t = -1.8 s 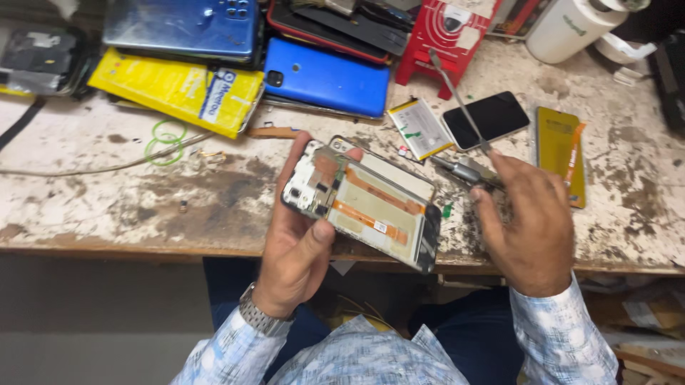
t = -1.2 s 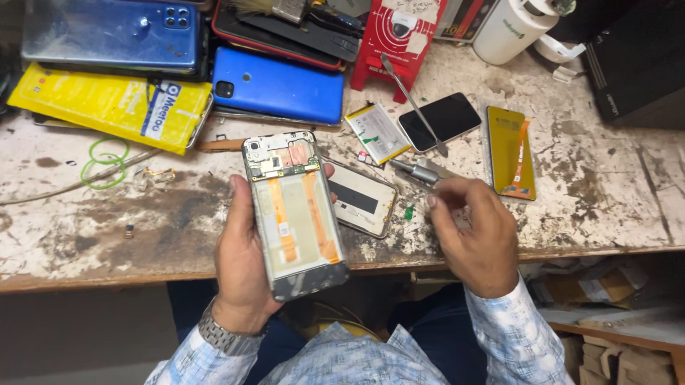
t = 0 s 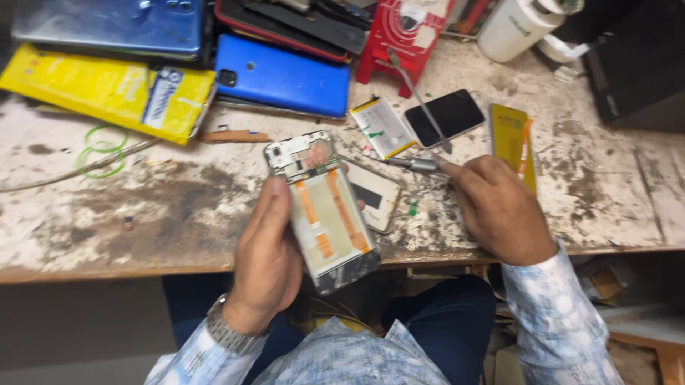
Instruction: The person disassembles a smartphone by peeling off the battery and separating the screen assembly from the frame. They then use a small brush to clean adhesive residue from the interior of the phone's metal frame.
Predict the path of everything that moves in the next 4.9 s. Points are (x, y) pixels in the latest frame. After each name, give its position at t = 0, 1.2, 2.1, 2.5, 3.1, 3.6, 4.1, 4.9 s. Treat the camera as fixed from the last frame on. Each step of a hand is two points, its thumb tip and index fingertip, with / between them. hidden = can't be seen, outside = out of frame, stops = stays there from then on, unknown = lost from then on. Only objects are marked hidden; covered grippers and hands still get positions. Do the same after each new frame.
smartphone metal frame with circuit board: (322, 212) (324, 204) (321, 201) (317, 202) (312, 200) stops
left hand: (278, 184)/(322, 163) (286, 192)/(317, 167) (287, 194)/(316, 165) (284, 192)/(316, 170) (281, 191)/(312, 172) (277, 187)/(309, 166) (274, 187)/(307, 165) (270, 186)/(298, 161)
right hand: (455, 189)/(445, 164) (374, 220)/(364, 186) (342, 230)/(324, 184) (341, 231)/(318, 185) (343, 235)/(320, 193) (352, 247)/(328, 205) (357, 252)/(333, 213) (358, 262)/(333, 221)

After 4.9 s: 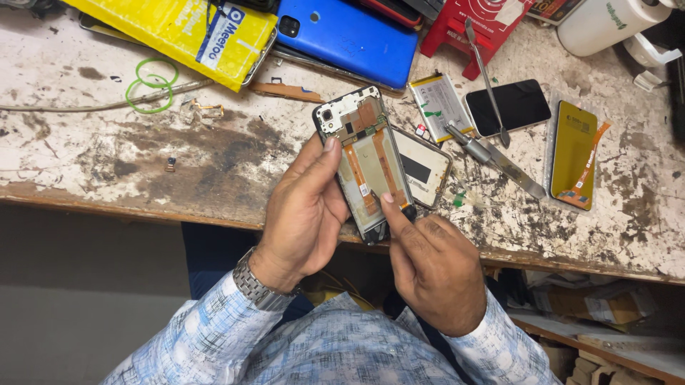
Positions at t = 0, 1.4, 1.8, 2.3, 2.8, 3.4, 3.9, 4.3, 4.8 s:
right hand: (398, 239)/(384, 192) (389, 199)/(385, 156) (375, 196)/(363, 150) (370, 198)/(361, 149) (373, 203)/(361, 157) (381, 191)/(373, 149) (372, 193)/(365, 151) (375, 193)/(364, 148) (372, 202)/(361, 154)

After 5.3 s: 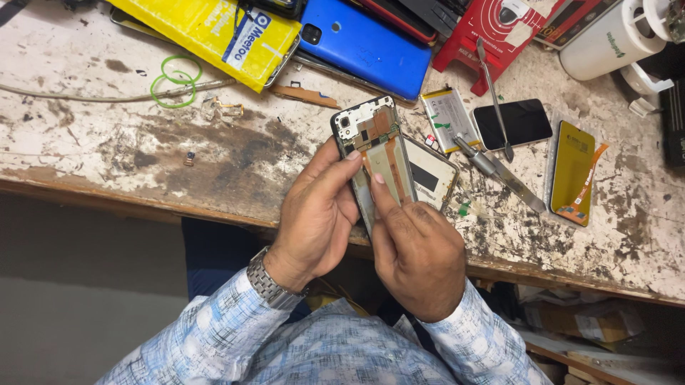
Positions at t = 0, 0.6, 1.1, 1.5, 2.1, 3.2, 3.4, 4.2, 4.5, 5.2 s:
smartphone metal frame with circuit board: (375, 169) (370, 168) (368, 170) (365, 169) (364, 166) (391, 190) (388, 190) (388, 185) (387, 185) (392, 189)
left hand: (349, 156)/(370, 126) (345, 155)/(365, 124) (343, 153)/(363, 127) (338, 153)/(356, 122) (337, 151)/(355, 121) (360, 156)/(386, 140) (358, 159)/(386, 141) (373, 163)/(394, 143) (370, 162)/(389, 139) (378, 173)/(393, 147)
right hand: (383, 216)/(377, 172) (387, 224)/(377, 183) (389, 237)/(377, 194) (389, 245)/(379, 203) (391, 258)/(381, 214) (413, 207)/(416, 179) (384, 199)/(385, 171) (384, 186)/(394, 184) (387, 192)/(391, 174) (390, 184)/(399, 160)

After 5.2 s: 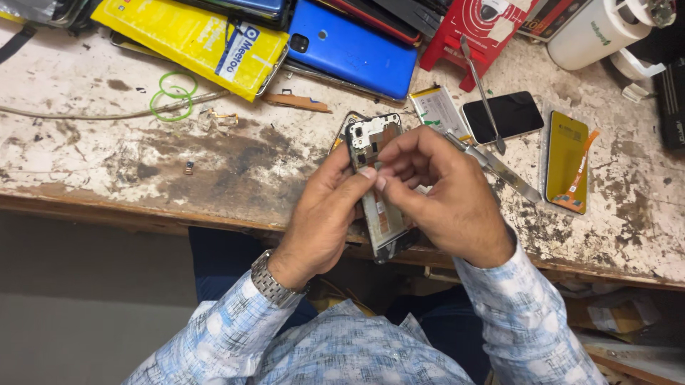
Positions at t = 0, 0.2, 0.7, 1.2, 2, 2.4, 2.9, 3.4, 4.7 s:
smartphone metal frame with circuit board: (381, 186) (378, 185) (379, 184) (377, 183) (376, 186) (372, 179) (372, 187) (377, 187) (388, 199)
left hand: (367, 172)/(381, 146) (365, 170)/(379, 138) (364, 165)/(378, 132) (363, 167)/(374, 129) (366, 183)/(378, 136) (356, 179)/(368, 135) (357, 181)/(366, 132) (358, 184)/(367, 132) (371, 199)/(380, 142)
right hand: (378, 181)/(385, 158) (376, 201)/(382, 171) (379, 207)/(379, 182) (377, 216)/(382, 201) (376, 194)/(380, 183) (383, 193)/(386, 190) (411, 241)/(413, 238) (509, 191)/(511, 184) (387, 183)/(398, 173)

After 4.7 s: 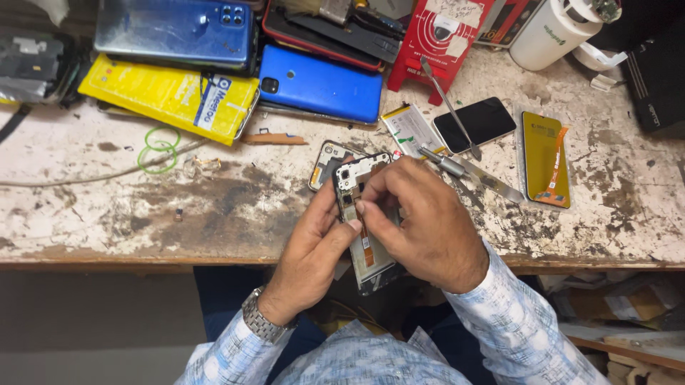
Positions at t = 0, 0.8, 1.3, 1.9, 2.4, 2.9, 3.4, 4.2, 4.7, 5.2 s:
smartphone metal frame with circuit board: (369, 222) (415, 163) (392, 128) (425, 138) (427, 145) (430, 151) (416, 153) (409, 144) (400, 141) (402, 144)
copper-backed screen assembly with orange flex cable: hidden hidden hidden hidden (420, 144) (423, 150) (406, 153) (397, 144) (379, 144) (377, 147)
left hand: (354, 224)/(356, 169) (397, 131)/(405, 106) (365, 88)/(377, 67) (439, 152)/(409, 57) (434, 167)/(393, 72) (432, 173)/(405, 71) (416, 172)/(399, 75) (403, 223)/(397, 87) (393, 200)/(390, 105) (382, 194)/(375, 112)
right hand: (365, 208)/(374, 197) (429, 196)/(438, 188) (385, 253)/(434, 189) (416, 227)/(424, 191) (426, 229)/(419, 193) (430, 230)/(425, 196) (420, 226)/(434, 180) (409, 234)/(413, 198) (393, 224)/(425, 178) (392, 224)/(429, 182)

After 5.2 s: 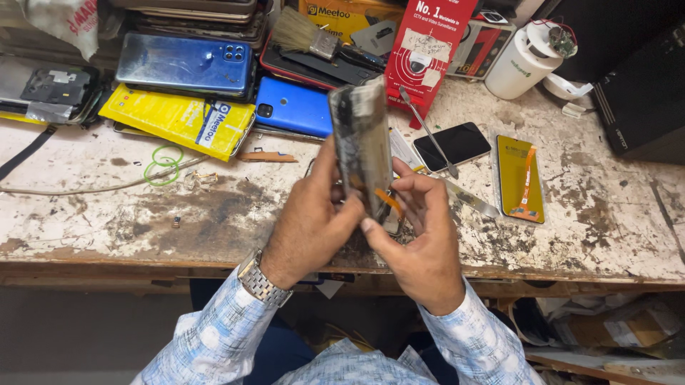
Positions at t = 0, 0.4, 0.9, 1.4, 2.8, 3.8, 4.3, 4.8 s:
smartphone metal frame with circuit board: (370, 150) (404, 137) (415, 145) (417, 161) (421, 173) (424, 173) (426, 177) (428, 182)
copper-backed screen assembly with orange flex cable: (349, 153) (349, 146) (347, 155) (354, 167) (358, 176) (361, 176) (364, 179) (366, 181)
left hand: (356, 195)/(346, 124) (345, 191)/(335, 120) (342, 200)/(335, 134) (346, 209)/(345, 144) (355, 208)/(349, 163) (353, 209)/(348, 162) (356, 211)/(355, 168) (359, 215)/(358, 166)
right hand: (367, 223)/(396, 183) (428, 199)/(423, 159) (444, 186)/(426, 153) (447, 199)/(427, 169) (441, 211)/(430, 177) (441, 211)/(431, 176) (434, 213)/(431, 174) (434, 215)/(419, 193)

